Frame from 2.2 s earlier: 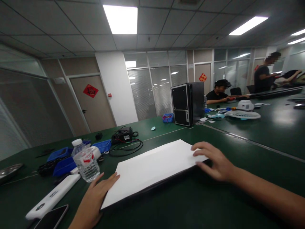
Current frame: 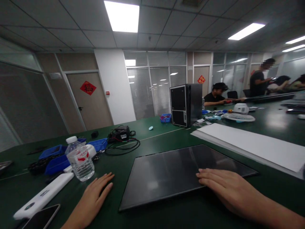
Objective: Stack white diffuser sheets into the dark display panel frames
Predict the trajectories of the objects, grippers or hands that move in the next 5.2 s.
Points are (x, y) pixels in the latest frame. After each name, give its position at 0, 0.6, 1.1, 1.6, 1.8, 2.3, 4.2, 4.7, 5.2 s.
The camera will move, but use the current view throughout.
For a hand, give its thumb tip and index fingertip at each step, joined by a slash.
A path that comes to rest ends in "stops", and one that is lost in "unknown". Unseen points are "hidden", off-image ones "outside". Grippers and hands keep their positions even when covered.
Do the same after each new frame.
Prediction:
dark display panel frame: (176, 172) (161, 180) (161, 180) (161, 180) (161, 180) hidden hidden hidden hidden
opaque white sheet: (248, 142) (249, 144) (244, 145) (182, 168) (167, 178) (157, 180) (147, 181) stops
translucent diffuser sheet: (238, 151) (238, 151) (238, 151) (238, 151) (238, 151) (238, 151) (184, 165) (165, 171) (154, 177)
right hand: (213, 190)/(199, 184) (222, 144)/(225, 141) (225, 147)/(223, 147) (195, 190)/(179, 187) (184, 211)/(170, 204) (174, 214)/(162, 210) (176, 183)/(170, 179) (179, 172)/(173, 161) (180, 195)/(169, 179)

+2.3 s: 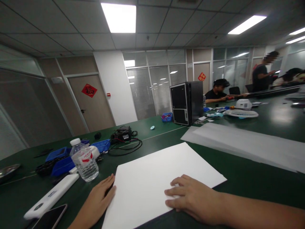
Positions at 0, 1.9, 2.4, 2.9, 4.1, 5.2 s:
opaque white sheet: (160, 178) (150, 179) stops
translucent diffuser sheet: (241, 142) (186, 163) (167, 170) (156, 176) (156, 173) (145, 178)
right hand: (177, 212)/(166, 208) (179, 181)/(173, 177) (182, 170)/(175, 159) (183, 193)/(171, 177) (193, 153)/(188, 144) unknown

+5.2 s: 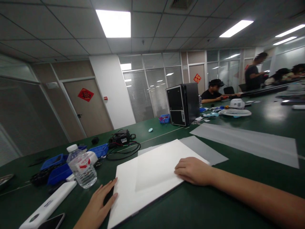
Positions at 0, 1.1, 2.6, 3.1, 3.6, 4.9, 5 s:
translucent diffuser sheet: (243, 141) (243, 141) (232, 145) (228, 145) (179, 163) hidden hidden

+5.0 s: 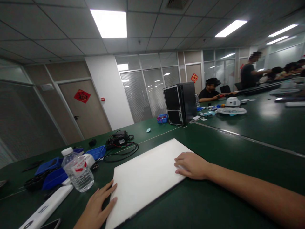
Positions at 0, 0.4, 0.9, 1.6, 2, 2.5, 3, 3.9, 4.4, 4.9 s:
dark display panel frame: hidden hidden hidden (158, 188) (151, 176) (154, 185) (158, 181) (195, 144) (214, 133) (216, 138)
translucent diffuser sheet: hidden (152, 175) (152, 176) (149, 170) (145, 167) (146, 170) (151, 167) (189, 140) (207, 129) (218, 132)
left hand: (112, 199)/(115, 185) (113, 199)/(115, 184) (112, 196)/(115, 184) (103, 196)/(111, 182) (102, 195)/(108, 181) (105, 199)/(110, 182) (107, 198)/(114, 183) (102, 191)/(106, 185) (99, 194)/(104, 187) (103, 193)/(107, 185)

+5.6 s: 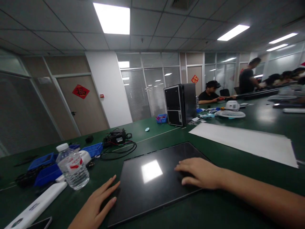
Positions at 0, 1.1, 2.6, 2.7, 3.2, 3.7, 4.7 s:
dark display panel frame: (160, 175) (158, 184) (161, 206) stops
translucent diffuser sheet: (241, 139) (241, 142) (206, 142) (185, 151) (167, 167) (152, 179) (152, 178)
left hand: (112, 198)/(118, 183) (116, 205)/(123, 186) (113, 200)/(119, 185) (113, 200)/(119, 185) (113, 198)/(118, 183) (111, 198)/(115, 188) (110, 199)/(113, 183)
right hand: (185, 180)/(176, 168) (213, 142)/(211, 138) (193, 147)/(190, 141) (186, 161)/(180, 153) (182, 160)/(181, 156) (183, 170)/(176, 166) (197, 146)/(192, 141)

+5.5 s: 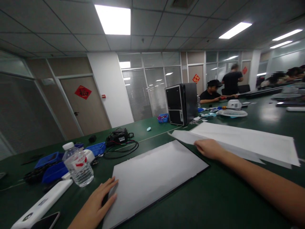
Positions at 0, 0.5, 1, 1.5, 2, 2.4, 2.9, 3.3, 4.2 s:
translucent diffuser sheet: hidden (241, 139) (241, 139) (241, 139) (241, 140) (234, 141) (189, 150) (171, 163) (154, 175)
translucent diffuser sheet: (212, 143) (176, 158) (159, 169) (154, 174) (154, 175) (154, 175) (154, 175) (154, 175) hidden
right hand: (198, 147)/(196, 147) (185, 157)/(182, 152) (185, 159)/(181, 155) (184, 167)/(176, 162) (208, 139)/(211, 137) (209, 139)/(211, 141) (188, 156)/(186, 156) (187, 152)/(186, 151) (185, 159)/(184, 160)

